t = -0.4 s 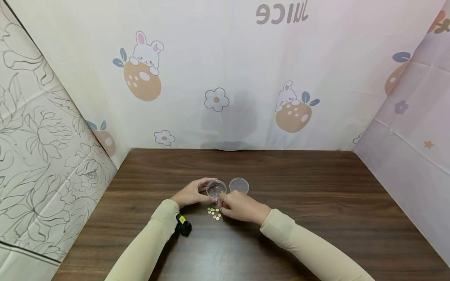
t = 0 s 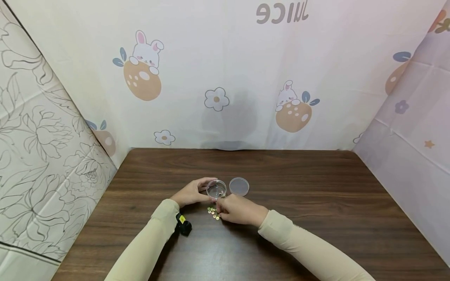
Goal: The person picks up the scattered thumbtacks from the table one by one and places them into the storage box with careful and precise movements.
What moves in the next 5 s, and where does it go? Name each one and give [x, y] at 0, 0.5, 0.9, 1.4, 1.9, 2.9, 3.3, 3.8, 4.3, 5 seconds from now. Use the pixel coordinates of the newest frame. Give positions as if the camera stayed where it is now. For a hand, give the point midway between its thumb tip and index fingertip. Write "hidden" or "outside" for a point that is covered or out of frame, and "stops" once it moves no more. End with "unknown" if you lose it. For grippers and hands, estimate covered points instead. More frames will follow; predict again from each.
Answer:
small metal thumbtack: [219, 215] [219, 214] [219, 214] [219, 213] [220, 210] [220, 193] [220, 192] hidden hidden hidden
right hand: [226, 215] [227, 216] [227, 215] [227, 214] [227, 211] [226, 193] [225, 192] [225, 192] [225, 198] [225, 217]

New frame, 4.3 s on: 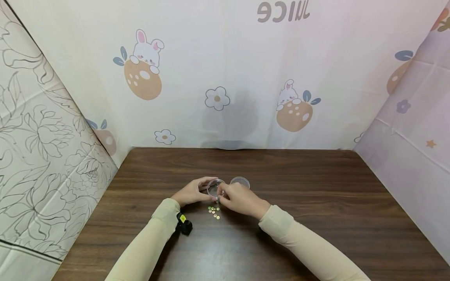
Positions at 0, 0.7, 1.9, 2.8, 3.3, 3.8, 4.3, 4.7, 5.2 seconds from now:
small metal thumbtack: [218, 217] [218, 217] [218, 217] [218, 212] [219, 200] [220, 192] [219, 191] hidden hidden
right hand: [226, 198] [225, 216] [226, 216] [225, 212] [227, 200] [228, 192] [227, 192] [224, 191] [226, 197]

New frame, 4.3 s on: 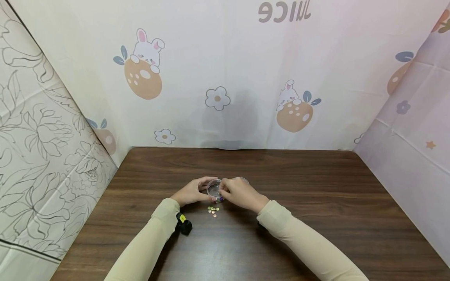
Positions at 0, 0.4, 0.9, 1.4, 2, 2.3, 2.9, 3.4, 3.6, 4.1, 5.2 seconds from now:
small metal thumbtack: [218, 208] [218, 208] [218, 208] [218, 208] [218, 208] [218, 210] [218, 209] [218, 207] [219, 205] [219, 198] [220, 190]
right hand: [226, 192] [223, 191] [226, 197] [226, 205] [225, 211] [226, 212] [227, 211] [227, 210] [227, 208] [227, 199] [226, 191]

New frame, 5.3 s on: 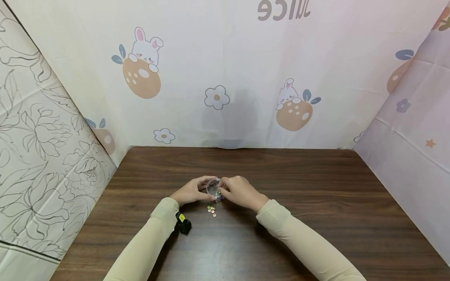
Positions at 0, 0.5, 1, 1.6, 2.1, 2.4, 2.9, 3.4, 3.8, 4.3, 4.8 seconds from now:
small metal thumbtack: [214, 215] [214, 215] [214, 215] [214, 215] [214, 214] [214, 214] [214, 214] [216, 209] [218, 198] [219, 190] [219, 188]
right hand: [226, 190] [226, 193] [225, 204] [221, 215] [222, 216] [223, 214] [223, 213] [223, 208] [226, 198] [226, 191] [225, 190]

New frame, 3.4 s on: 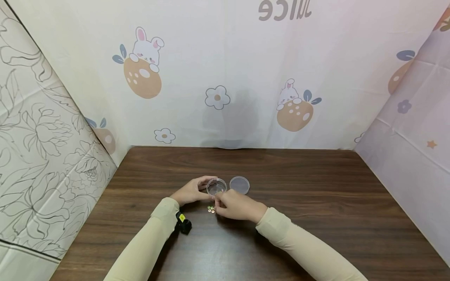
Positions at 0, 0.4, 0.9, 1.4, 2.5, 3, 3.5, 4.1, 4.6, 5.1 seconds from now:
small metal thumbtack: [216, 209] [218, 198] [220, 190] [219, 189] hidden hidden hidden hidden hidden hidden
right hand: [224, 209] [226, 198] [227, 191] [225, 191] [224, 200] [222, 210] [221, 215] [223, 216] stops

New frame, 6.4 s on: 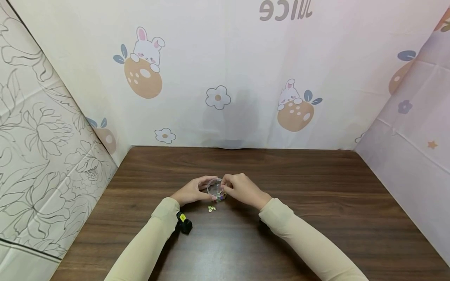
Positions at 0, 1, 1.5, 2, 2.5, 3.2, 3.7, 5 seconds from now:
small metal thumbtack: [214, 208] [214, 208] [214, 208] [214, 208] [214, 208] [216, 210] [218, 211] [222, 187]
right hand: [228, 188] [227, 190] [225, 200] [223, 209] [223, 210] [225, 214] [227, 213] [228, 188]

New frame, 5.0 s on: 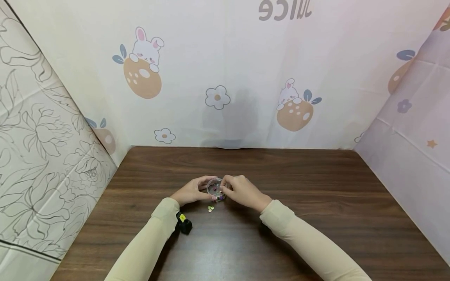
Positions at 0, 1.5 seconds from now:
right hand: [228, 189] [223, 199]

